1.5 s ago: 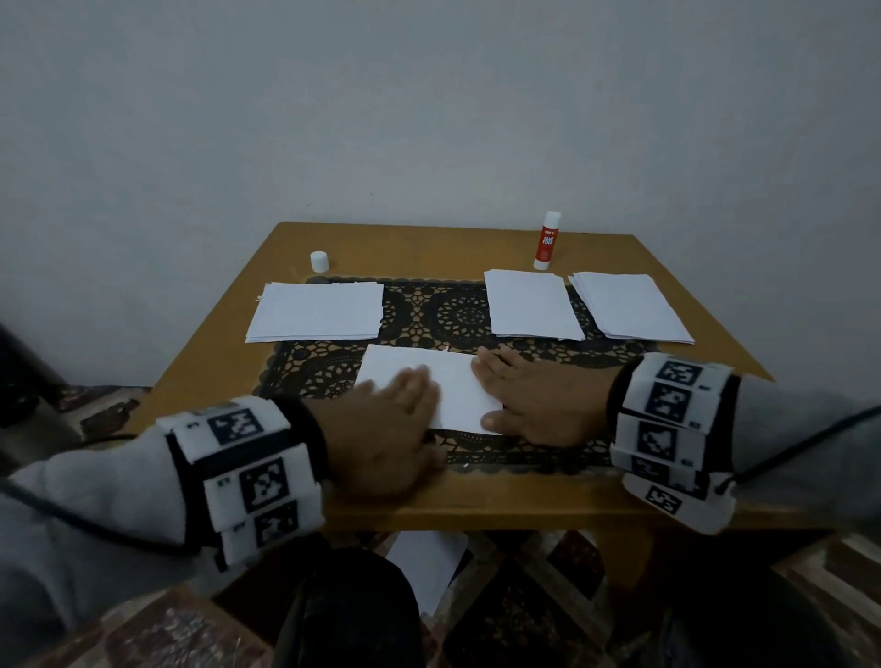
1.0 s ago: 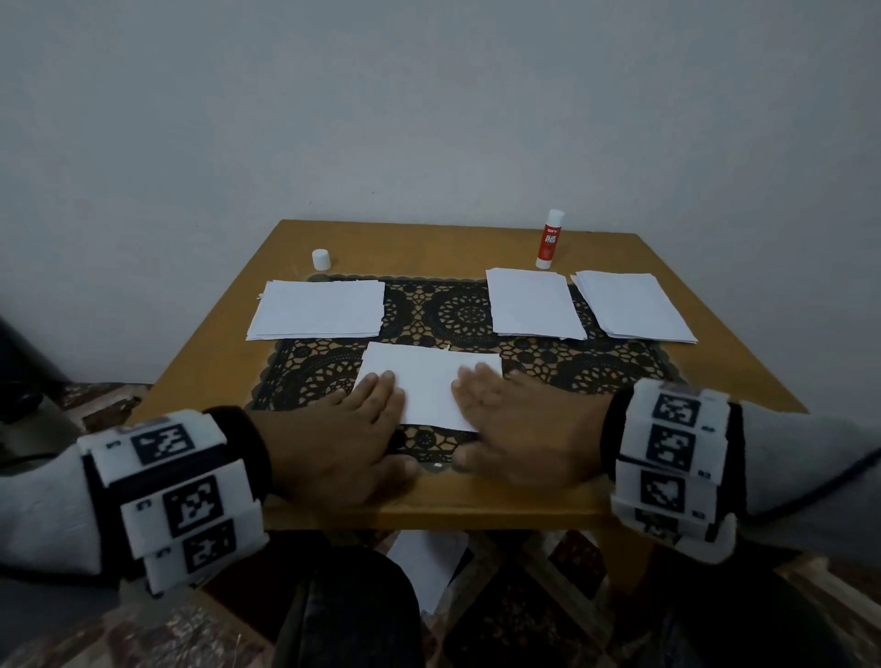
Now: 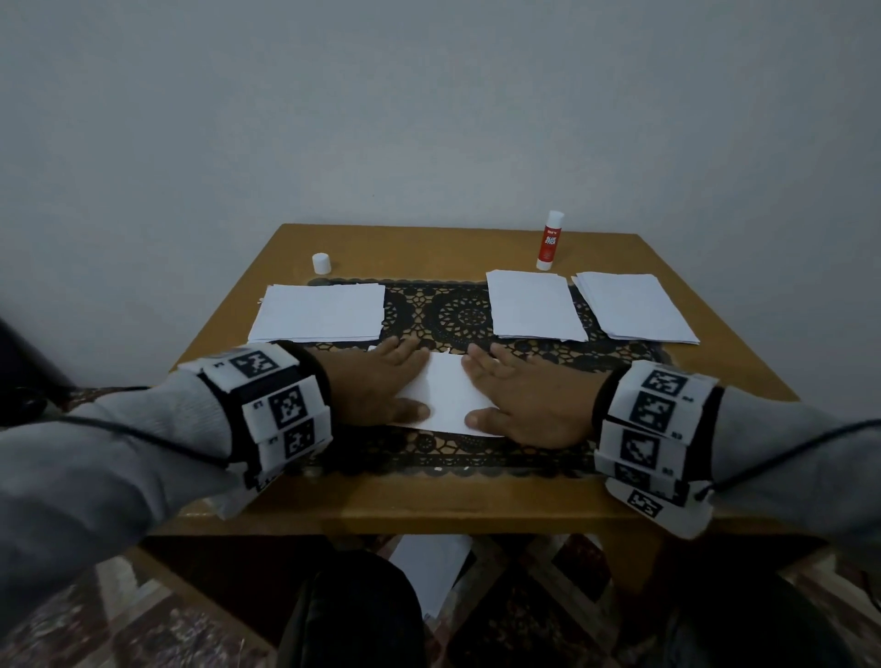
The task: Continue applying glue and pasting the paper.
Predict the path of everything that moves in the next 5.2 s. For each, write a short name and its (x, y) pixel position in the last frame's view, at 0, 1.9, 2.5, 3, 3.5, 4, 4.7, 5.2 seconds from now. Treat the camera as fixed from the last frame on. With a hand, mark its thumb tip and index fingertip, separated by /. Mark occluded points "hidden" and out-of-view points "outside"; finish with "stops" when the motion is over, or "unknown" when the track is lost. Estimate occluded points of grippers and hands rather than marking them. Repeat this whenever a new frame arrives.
white glued paper sheet: (438, 391) (314, 312) (325, 307) stops
white paper sheet: (534, 304) (534, 304) (534, 304) (534, 304) (550, 301) (551, 292) (537, 307) (467, 387)
left hand: (432, 407)/(428, 347) (272, 301)/(267, 299) (290, 301)/(289, 282) (481, 306)/(490, 298) (536, 335)/(533, 313) (524, 303)/(519, 306) (465, 321)/(480, 325) (371, 363)/(396, 383)
right hand: (467, 417)/(465, 358) (379, 306)/(377, 309) (441, 298)/(439, 313) (565, 283)/(565, 293) (576, 281)/(578, 291) (584, 298)/(585, 304) (570, 321)/(580, 318) (569, 323)/(578, 318)

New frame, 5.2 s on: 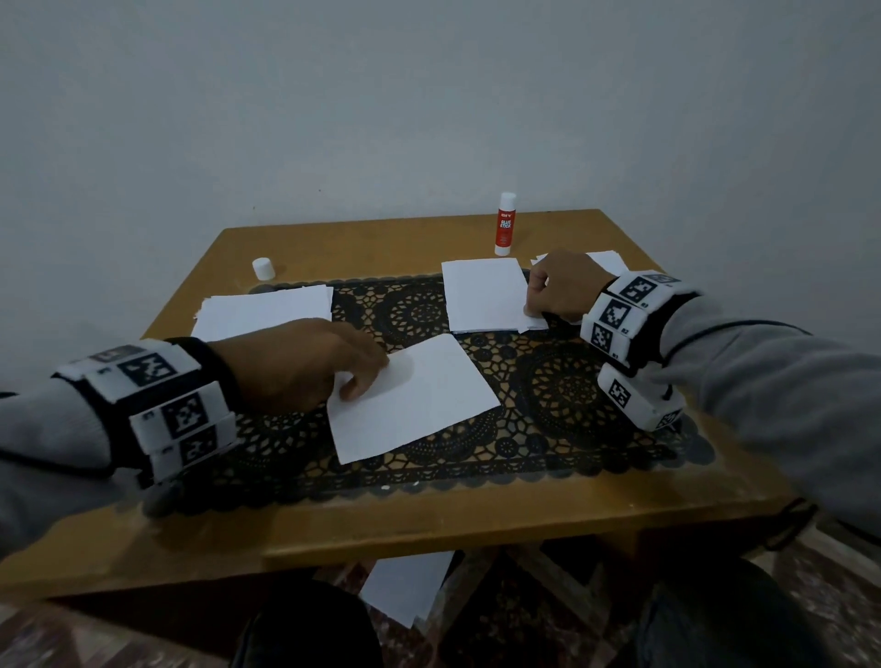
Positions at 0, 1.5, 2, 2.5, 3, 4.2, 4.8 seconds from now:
white paper sheet: (410, 395) (407, 393) (407, 396) (403, 400) (405, 402) (379, 401) (387, 404)
red and white glue stick: (505, 225) (504, 218) (498, 258) (421, 303) (392, 332) (319, 334) (365, 326)
left hand: (314, 376)/(340, 395) (375, 405)/(402, 374) (369, 413)/(394, 376) (365, 437)/(393, 383) (366, 438)/(388, 393) (377, 464)/(394, 408) (373, 452)/(384, 422)
right hand: (528, 310)/(537, 305) (496, 237)/(506, 229) (483, 225)/(506, 233) (409, 263)/(432, 270) (370, 321)/(389, 298) (301, 326)/(313, 307) (348, 329)/(349, 311)

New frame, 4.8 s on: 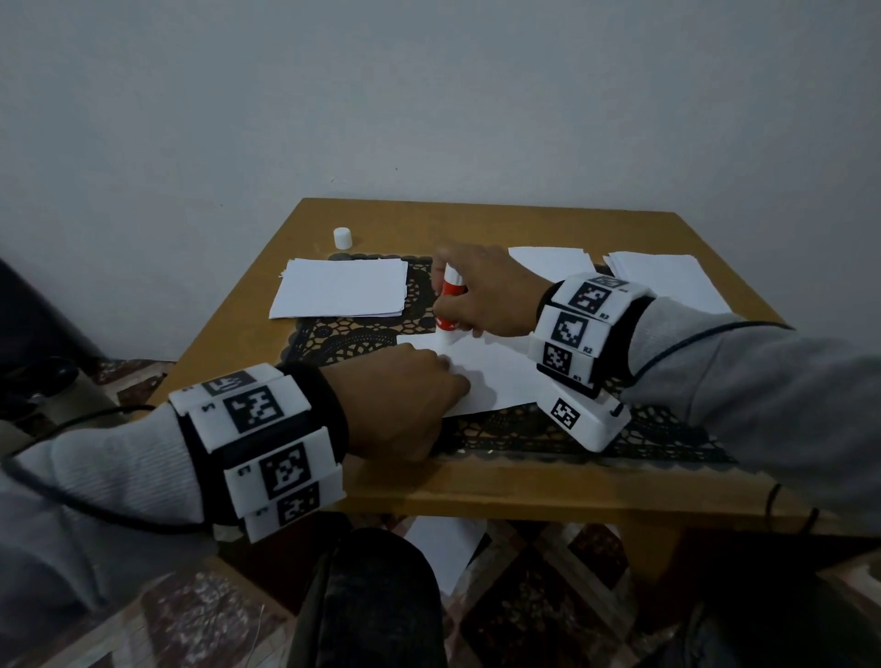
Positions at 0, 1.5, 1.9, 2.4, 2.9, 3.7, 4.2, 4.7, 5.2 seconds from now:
white paper sheet: (475, 372) (484, 371) (487, 369) (483, 366) (474, 383) (452, 379) (452, 379) (445, 376) (451, 405)
red and white glue stick: (450, 299) (550, 313) (583, 347) (620, 323) (623, 300) (516, 297) (506, 325) (522, 381) (573, 320)
left hand: (451, 417)/(458, 393) (459, 396)/(512, 335) (478, 403)/(503, 349) (474, 406)/(466, 321) (460, 357)/(518, 348) (462, 392)/(477, 333) (461, 391)/(476, 330) (470, 329)/(479, 284) (416, 339)/(468, 349)
right hand: (432, 300)/(435, 283) (524, 315)/(530, 301) (545, 340)/(552, 333) (579, 311)/(589, 302) (578, 292)/(589, 284) (497, 293)/(502, 280) (480, 321)/(490, 309) (482, 387)/(492, 365) (538, 314)/(549, 304)

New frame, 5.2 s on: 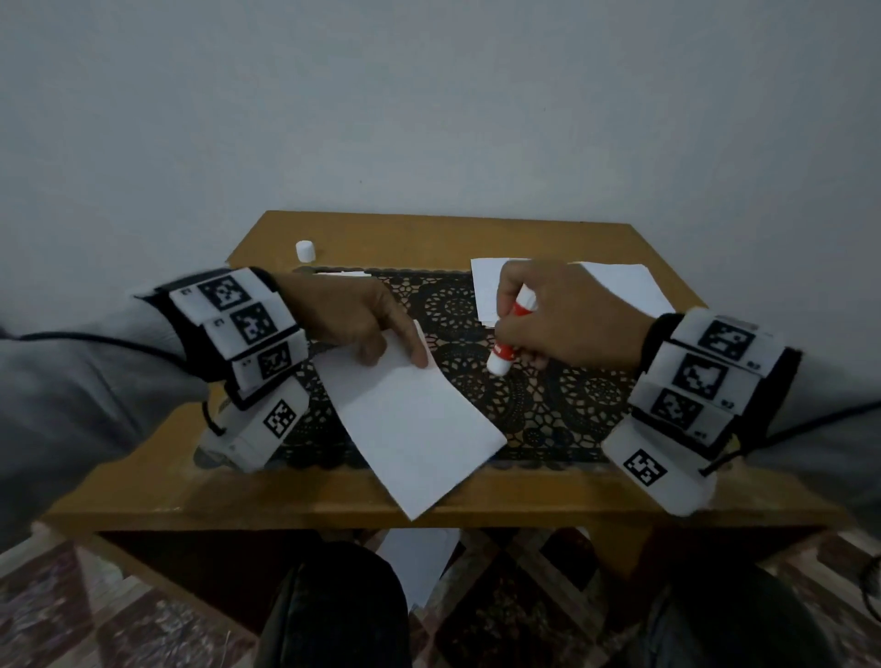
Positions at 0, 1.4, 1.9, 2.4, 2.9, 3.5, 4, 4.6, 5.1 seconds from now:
white paper sheet: (410, 416) (439, 376) (439, 375) (441, 375) (440, 375) (442, 376) stops
red and white glue stick: (512, 332) (511, 342) (549, 352) (530, 220) (445, 234) stops
left hand: (375, 352)/(427, 361) (405, 370)/(464, 344) (424, 385)/(469, 342) (424, 385)/(467, 348) (422, 380)/(466, 347) (418, 382)/(463, 351) (420, 383)/(468, 350) stops
right hand: (492, 325)/(502, 315) (490, 347)/(499, 339) (541, 358)/(529, 347) (519, 217)/(529, 224) (443, 247)/(455, 224) (571, 284)/(573, 264) (602, 323)/(601, 310) (625, 296)/(643, 300) (613, 295)/(625, 310)

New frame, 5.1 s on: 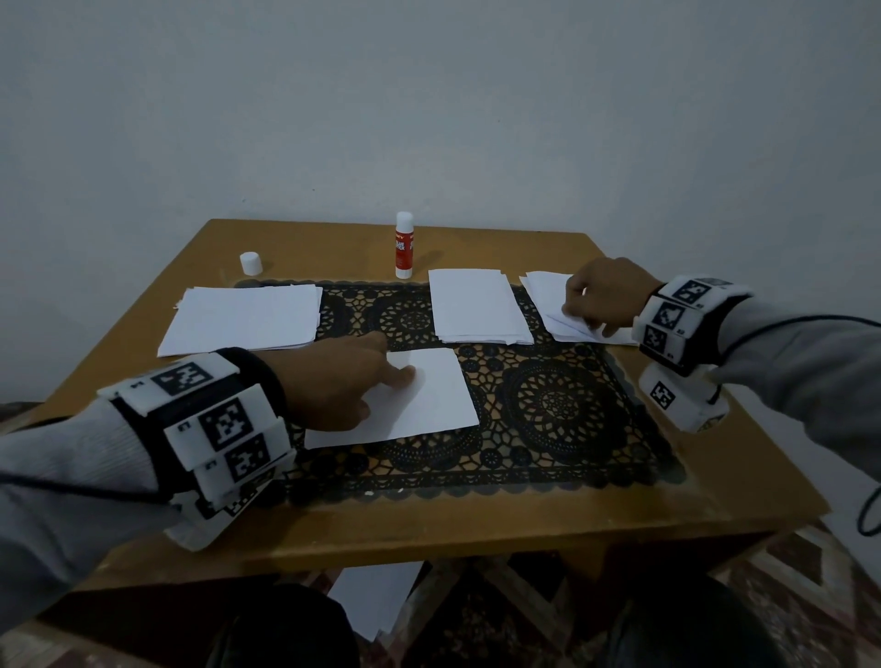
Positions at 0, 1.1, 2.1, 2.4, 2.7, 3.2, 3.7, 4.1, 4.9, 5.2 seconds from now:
white paper sheet: (399, 398) (398, 398) (391, 427) (391, 427) (391, 427) hidden hidden hidden hidden hidden
white paper sheet: (570, 303) (619, 260) (384, 358) (362, 372) (369, 396) (371, 412) (373, 414) (367, 417) stops
left hand: (372, 405)/(424, 362) (380, 405)/(420, 356) (331, 315)/(341, 317) (313, 345)/(304, 348) (314, 372)/(295, 393) (324, 385)/(302, 401) (328, 396)/(303, 405) (339, 410)/(352, 354) (339, 424)/(352, 357) (338, 426)/(352, 357)
right hand: (569, 306)/(581, 321) (623, 238)/(626, 237) (464, 286)/(470, 279) (445, 346)/(456, 343) (446, 368)/(462, 374) (449, 375)/(466, 384) (447, 381)/(467, 385) (406, 419)/(438, 399) (422, 430)/(453, 383) (406, 429)/(387, 370)

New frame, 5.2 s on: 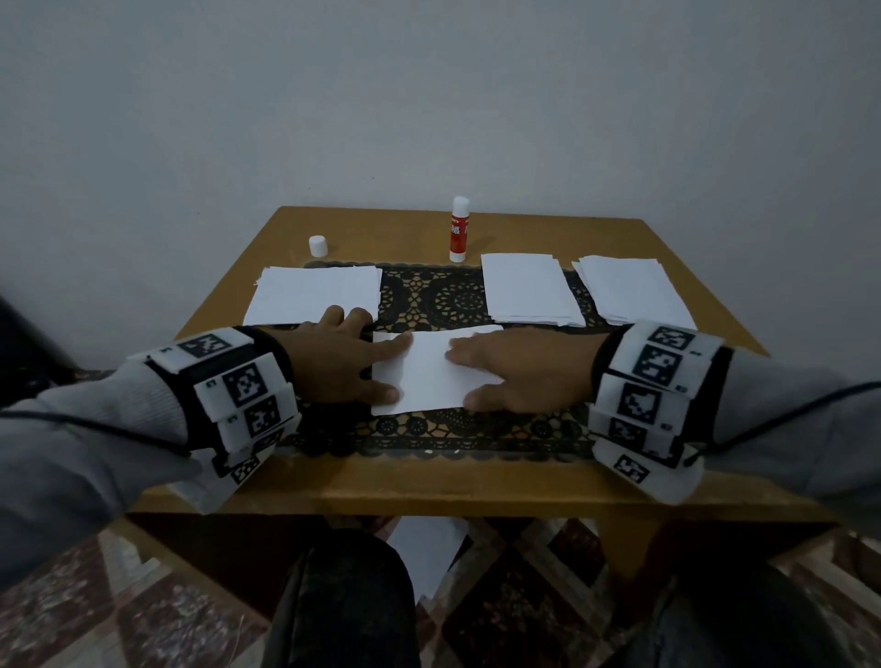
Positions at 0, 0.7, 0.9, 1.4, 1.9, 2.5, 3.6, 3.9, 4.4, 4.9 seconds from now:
white paper sheet: (438, 369) (456, 361) (441, 369) (439, 369) (448, 362) (442, 368) (444, 369) (443, 370) (442, 370) (447, 363)
left hand: (399, 392)/(411, 332) (455, 410)/(458, 350) (404, 395)/(403, 337) (397, 401)/(394, 342) (357, 379)/(391, 336) (397, 405)/(398, 336) (417, 395)/(403, 341) (417, 395)/(401, 334) (413, 397)/(396, 335) (415, 388)/(402, 330)
right hand: (462, 398)/(444, 344) (466, 399)/(469, 332) (470, 399)/(471, 334) (444, 441)/(454, 358) (389, 473)/(390, 386) (463, 476)/(469, 386) (470, 409)/(497, 345) (466, 406)/(496, 356) (472, 400)/(504, 379) (486, 376)/(492, 336)

